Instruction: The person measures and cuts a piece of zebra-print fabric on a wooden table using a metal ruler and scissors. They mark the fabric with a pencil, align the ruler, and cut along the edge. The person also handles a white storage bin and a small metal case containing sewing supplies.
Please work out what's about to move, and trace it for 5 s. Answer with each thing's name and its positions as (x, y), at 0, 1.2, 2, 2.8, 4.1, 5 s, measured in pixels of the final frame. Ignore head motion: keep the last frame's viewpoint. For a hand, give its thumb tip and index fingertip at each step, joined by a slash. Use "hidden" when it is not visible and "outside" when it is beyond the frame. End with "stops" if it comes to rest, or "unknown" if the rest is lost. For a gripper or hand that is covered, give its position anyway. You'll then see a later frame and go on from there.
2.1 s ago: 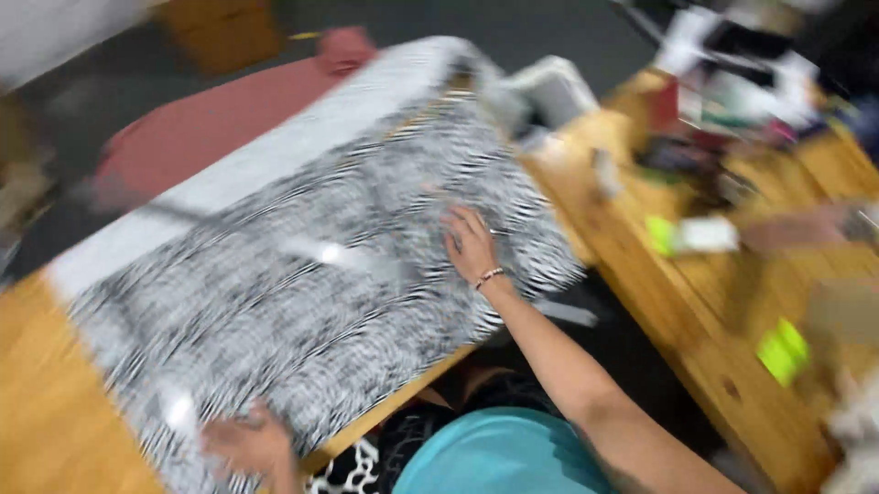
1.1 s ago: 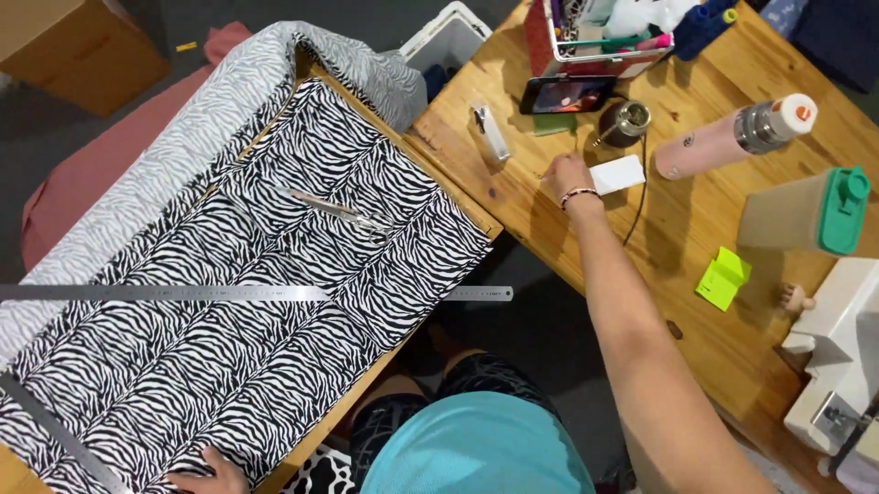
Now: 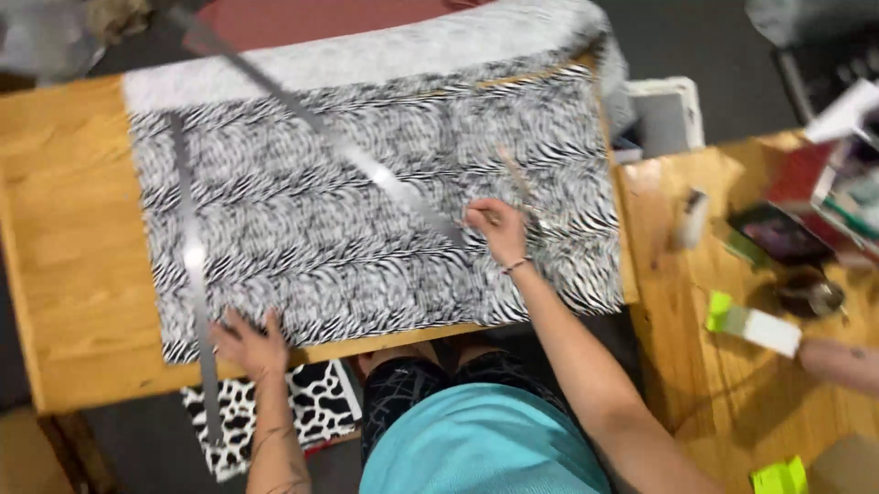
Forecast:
steel ruler: (195, 274) (195, 274) (195, 274) (195, 274) (193, 288) (199, 293)
steel ruler: (360, 161) (360, 161) (398, 181) (329, 127) (333, 115) (333, 115)
orange pencil with clear cap: (512, 170) (512, 170) (512, 170) hidden (150, 220) (161, 229)
left hand: (271, 314)/(229, 309) (253, 334)/(194, 346) (277, 290)/(221, 275) (249, 299)/(203, 308) (211, 288)/(168, 303) (214, 288)/(171, 303)
right hand: (465, 210)/(469, 205) (198, 242)/(173, 214) (386, 194)/(379, 184) (330, 166)/(326, 166) (169, 211)/(154, 197) (172, 213)/(154, 201)

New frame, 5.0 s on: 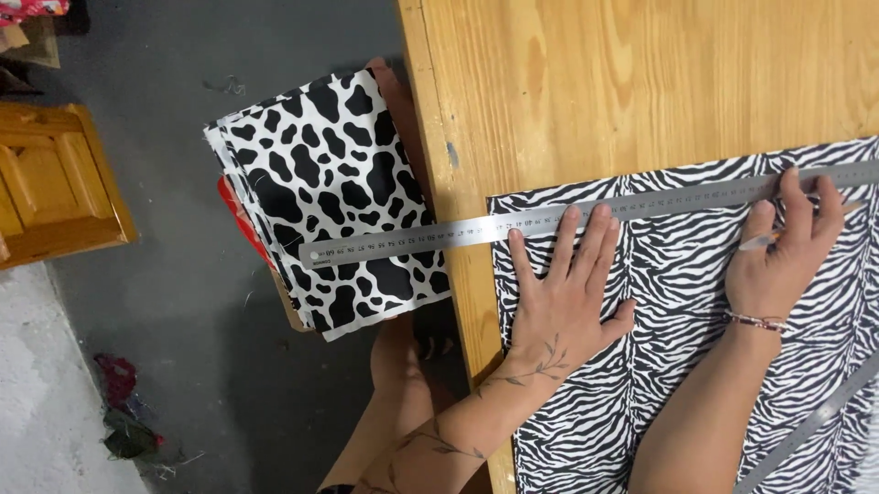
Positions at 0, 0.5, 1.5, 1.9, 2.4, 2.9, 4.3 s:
steel ruler: (591, 214) (576, 217) (581, 215) (599, 212) (632, 214) (639, 217) (680, 208)
orange pencil with clear cap: (786, 235) (775, 234) (780, 232) (838, 229) outside outside outside
left hand: (637, 297)/(616, 217) (633, 296)/(612, 216) (637, 297)/(613, 217) (646, 301)/(624, 219) (672, 305)/(648, 226) (689, 302)/(680, 220) (742, 180)/(850, 172)
right hand: (766, 204)/(792, 173) (765, 203)/(786, 174) (765, 203)/(793, 173) (785, 196)/(824, 176) (832, 180)/(869, 174) (787, 180)/(847, 170) outside

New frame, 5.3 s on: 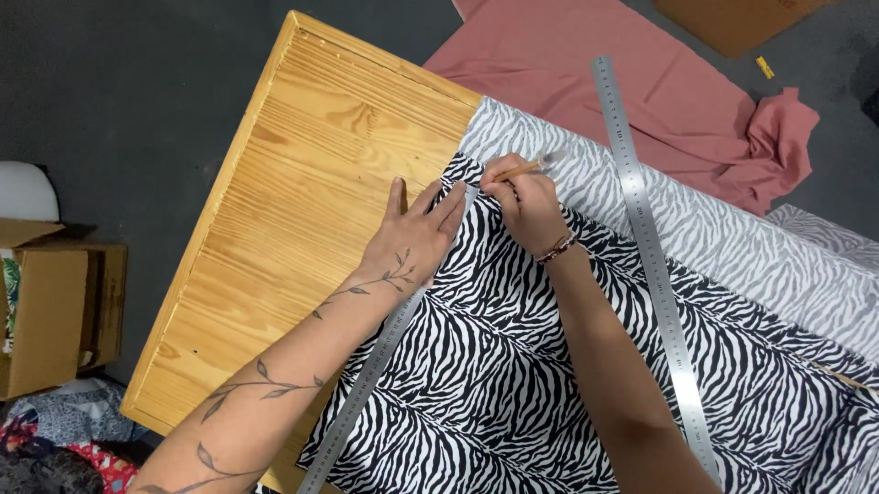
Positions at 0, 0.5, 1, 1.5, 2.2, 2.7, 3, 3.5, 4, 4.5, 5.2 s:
steel ruler: (385, 343) (381, 344) (378, 364) (402, 438) (407, 445) (581, 360) (612, 302) (590, 284) (558, 254) (566, 246) (564, 242)
steel ruler: (657, 277) (657, 277) (657, 277) (673, 324) (652, 346) (621, 397) (621, 397) (578, 407) (525, 408) stops
orange pencil with clear cap: (525, 169) (522, 170) (626, 152) (690, 376) (649, 401) outside (771, 428) (764, 407) (703, 359) (719, 411) (725, 404)
left hand: (413, 284)/(463, 202) (413, 287)/(461, 201) (435, 265)/(460, 235) (514, 370)/(536, 336) (439, 433)/(431, 413) (648, 368)/(657, 368) (687, 342)/(687, 332) (585, 351)/(523, 288) (563, 263)/(483, 218) (561, 254)/(488, 210) (565, 255)/(495, 208)
right hand: (481, 177)/(483, 184) (483, 176)/(482, 184) (550, 149)/(554, 151) (688, 345)/(697, 319) (639, 373)/(642, 348) (723, 475)/(708, 469) (750, 392)/(765, 370) (750, 371)/(757, 350) (684, 329)/(710, 305) (728, 372)/(749, 353) (734, 372)/(760, 352)

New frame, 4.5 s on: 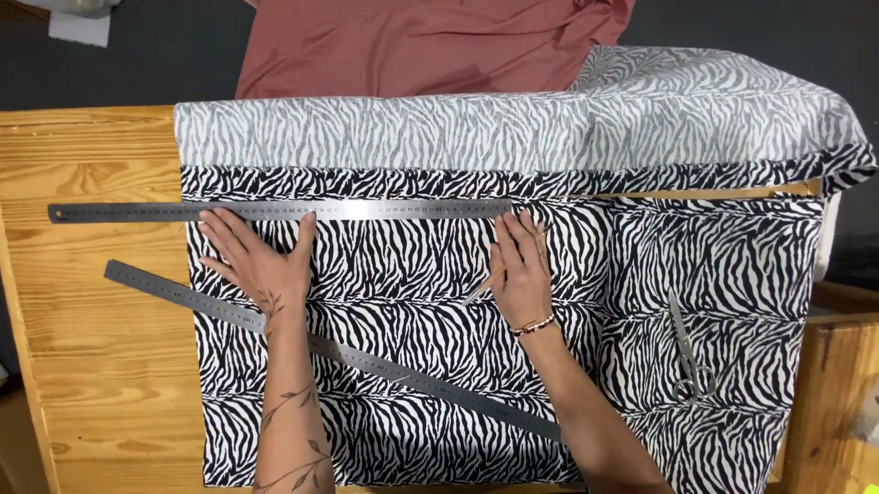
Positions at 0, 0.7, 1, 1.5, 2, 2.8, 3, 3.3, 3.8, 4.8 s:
left hand: (310, 214)/(219, 210) (316, 213)/(221, 206) (315, 214)/(220, 207) (311, 215)/(208, 213) (305, 213)/(212, 203) (307, 214)/(211, 209) (307, 214)/(212, 209) (310, 214)/(214, 209) (334, 208)/(215, 209) (360, 214)/(227, 199)

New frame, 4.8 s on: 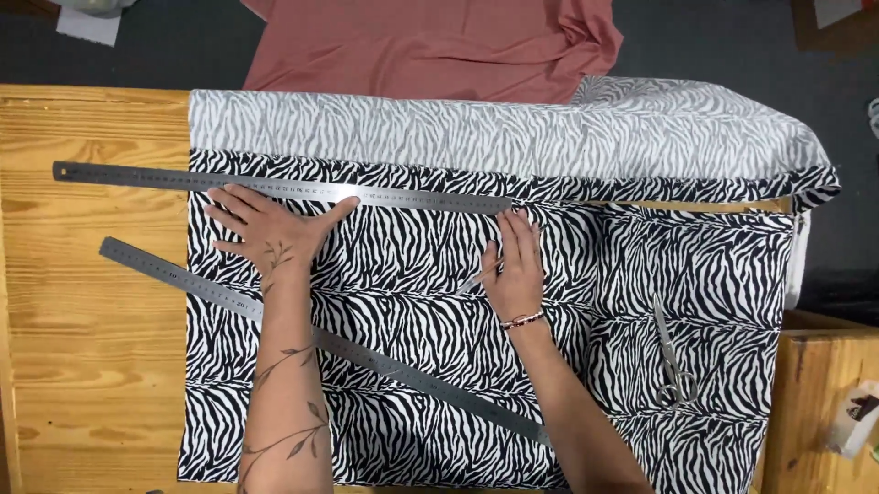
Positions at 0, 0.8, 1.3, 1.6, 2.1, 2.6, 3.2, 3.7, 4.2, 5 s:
steel ruler: (286, 188) (287, 191) (288, 191) (288, 190) (286, 190) (274, 190) (302, 186) (315, 183) (301, 184) (282, 184)
orange pencil with clear cap: (492, 272) (578, 242) (554, 203) (552, 196) (546, 194) (509, 186) (294, 152) (229, 149) (234, 145) (508, 168)
left hand: (358, 207)/(230, 183) (361, 207)/(228, 188) (360, 203)/(227, 186) (360, 204)/(225, 187) (362, 208)/(222, 186) (320, 212)/(196, 183) (251, 199)/(208, 185) (267, 195)/(221, 187) (265, 196)/(204, 184) (318, 217)/(212, 180)
right hand: (493, 241)/(498, 215) (553, 193)/(552, 184) (527, 189)/(528, 193) (525, 187)/(526, 193) (512, 185)/(515, 189) (479, 184)/(484, 189) (255, 172)/(256, 171) (182, 171)/(185, 176) (198, 169)/(194, 170) (473, 179)/(477, 191)

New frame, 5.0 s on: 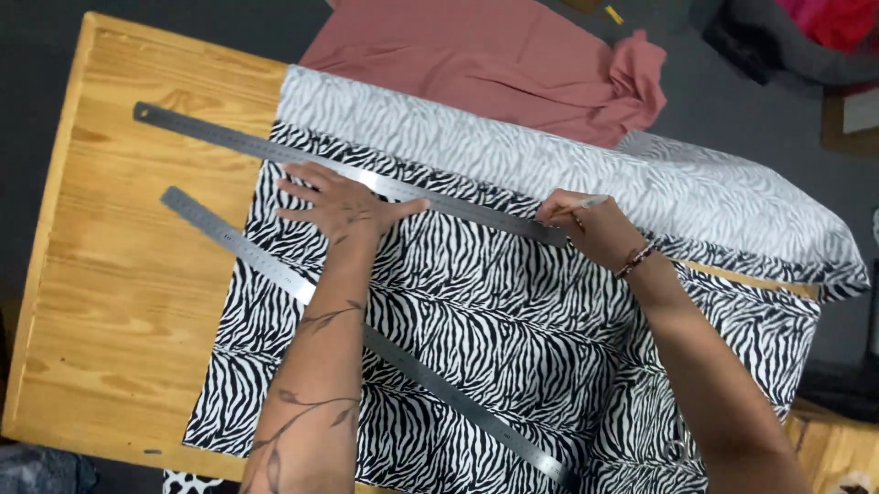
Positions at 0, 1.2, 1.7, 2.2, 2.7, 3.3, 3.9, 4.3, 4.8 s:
steel ruler: (352, 174) (379, 231) (398, 239) (401, 238) (403, 237) (395, 233) stops
orange pencil with clear cap: (574, 207) (541, 298) (525, 308) (498, 349) stops
left hand: (390, 215)/(307, 159) (448, 311)/(396, 262) (428, 361)/(374, 306) (448, 368)/(399, 316) (435, 400)/(380, 346) (359, 383)/(359, 371) (406, 395)/(402, 398) (375, 399)/(377, 396) (431, 322)/(427, 325)
right hand: (546, 211)/(547, 223) (542, 312)/(548, 298) (545, 327)/(543, 313) (582, 334)/(588, 321) (585, 334)/(591, 317) (404, 409)/(410, 387) (420, 402)/(435, 393) (417, 399)/(436, 397) (411, 406)/(420, 392)

